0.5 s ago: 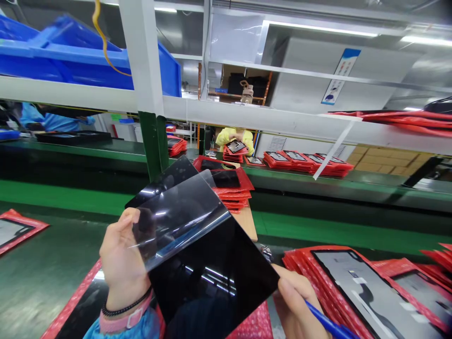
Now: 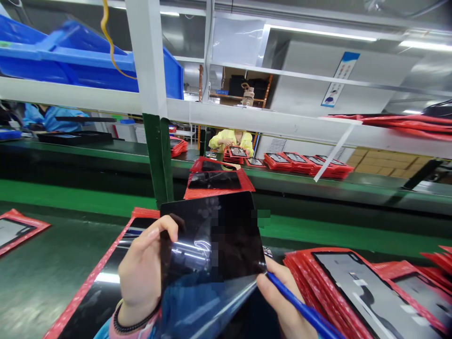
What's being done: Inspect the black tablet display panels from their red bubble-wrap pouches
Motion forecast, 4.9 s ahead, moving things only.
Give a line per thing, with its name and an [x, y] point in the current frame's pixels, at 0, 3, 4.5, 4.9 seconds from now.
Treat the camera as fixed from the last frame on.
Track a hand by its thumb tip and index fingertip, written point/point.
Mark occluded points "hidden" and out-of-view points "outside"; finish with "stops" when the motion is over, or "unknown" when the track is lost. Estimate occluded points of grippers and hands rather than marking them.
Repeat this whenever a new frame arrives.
black tablet display panel: [213, 278] [240, 278] [234, 293] [237, 294]
blue pen: [304, 309] [306, 254] [310, 263] [316, 267]
left hand: [159, 228]/[171, 242] [200, 318]/[216, 232] [205, 225]/[206, 211] [204, 221]/[205, 209]
right hand: [258, 271]/[251, 254] [279, 242]/[284, 232] [268, 234]/[278, 235] [269, 237]/[277, 230]

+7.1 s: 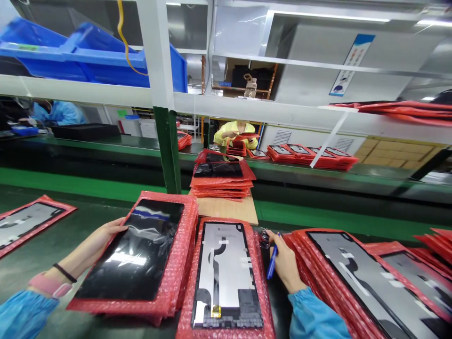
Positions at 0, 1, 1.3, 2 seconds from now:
black tablet display panel: [136, 249] [144, 240] stops
black tablet display panel: [226, 273] [226, 273] [226, 273] [224, 248]
blue pen: [272, 261] [271, 289] [277, 287] [317, 269]
left hand: [135, 222]/[139, 220] [198, 265]/[202, 249] [199, 255]/[200, 243] [218, 238]/[216, 225]
right hand: [271, 246]/[268, 235] [242, 278]/[256, 291] [245, 273]/[259, 289] [293, 241]/[283, 241]

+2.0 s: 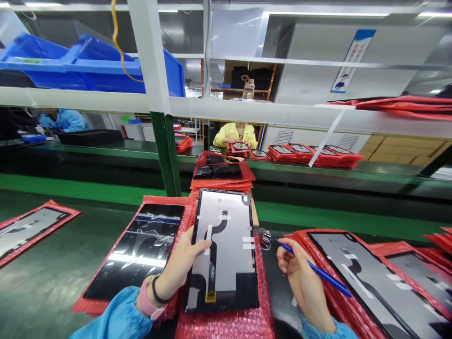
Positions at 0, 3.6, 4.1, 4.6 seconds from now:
black tablet display panel: [222, 250] [213, 215] [203, 233] [206, 240]
blue pen: [316, 270] hidden [291, 274] [293, 268]
left hand: [215, 239]/[214, 226] [155, 200]/[154, 197] unknown

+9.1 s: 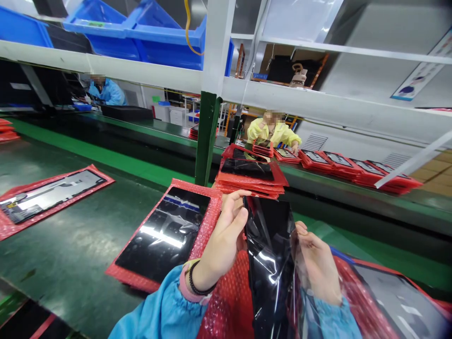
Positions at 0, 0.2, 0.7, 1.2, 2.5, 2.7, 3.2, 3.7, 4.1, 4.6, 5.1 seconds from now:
black tablet display panel: [274, 268] [275, 269] [283, 268] [302, 267] [300, 267] [293, 268] [252, 285] [248, 291] [241, 287] [170, 237] [172, 234]
blue pen: [343, 256] [343, 257] [348, 259] [389, 284] [387, 283] [368, 271] [301, 265] [292, 268] [307, 281] [298, 277] [359, 324]
red bubble-wrap pouch: [232, 297] [232, 297] [232, 297] [232, 297] [232, 297] [232, 297] [232, 297] [254, 305] [249, 301] [173, 242] [173, 239]
left hand: [248, 206]/[249, 196] [248, 205]/[248, 196] [248, 207]/[248, 192] [284, 301]/[276, 199] [263, 303]/[272, 199] [256, 267]/[264, 196] unknown
right hand: [297, 233]/[309, 230] [298, 234]/[307, 231] [303, 233]/[308, 223] [330, 244]/[337, 232] [327, 242]/[334, 232] [320, 237]/[331, 230] [280, 245]/[284, 237] [278, 252]/[280, 244] [291, 258]/[289, 248] [296, 266]/[292, 250] [323, 273]/[303, 264]

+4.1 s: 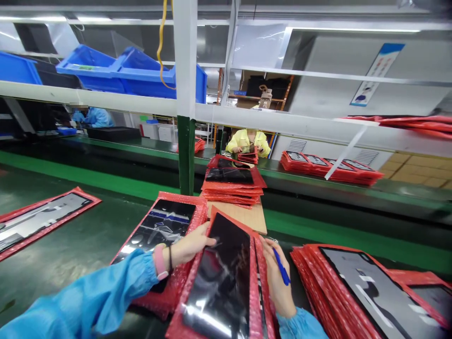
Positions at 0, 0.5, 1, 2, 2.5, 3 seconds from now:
black tablet display panel: [220, 278] [159, 235] stops
black tablet display panel: hidden [232, 284] [232, 284] [232, 284] [235, 274] [233, 224]
blue pen: [281, 266] [278, 268] [320, 294] [285, 308] [306, 298] [319, 274]
red bubble-wrap pouch: [220, 281] [159, 239] [161, 235] stops
left hand: [218, 242]/[221, 225] [159, 207]/[161, 208] [165, 208]/[160, 194] [213, 262]/[212, 246] [231, 260]/[229, 240] [219, 216]/[218, 205]
right hand: [266, 249]/[266, 241] [276, 258]/[272, 244] [291, 257]/[279, 253] [250, 289]/[266, 309] [280, 271]/[278, 288] [301, 240]/[287, 235]

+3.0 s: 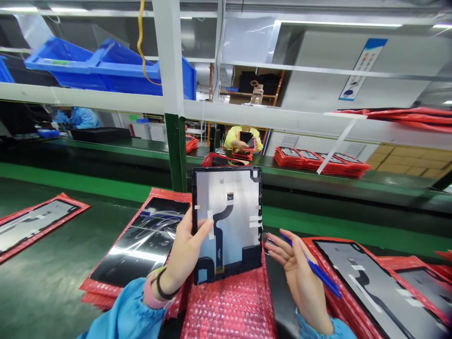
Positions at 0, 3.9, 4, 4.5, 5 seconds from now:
black tablet display panel: [227, 224] [227, 236] [226, 236] [226, 244] [225, 250]
blue pen: [314, 268] [321, 268] [323, 267] [300, 258] [292, 277]
left hand: [213, 218]/[211, 206] [168, 200]/[169, 203] [167, 200]/[167, 203] [181, 202]/[181, 209] [184, 207]/[189, 212]
right hand: [295, 236]/[282, 231] [288, 252]/[272, 231] [291, 253]/[274, 235] [265, 242]/[257, 236] [247, 260]/[242, 228]

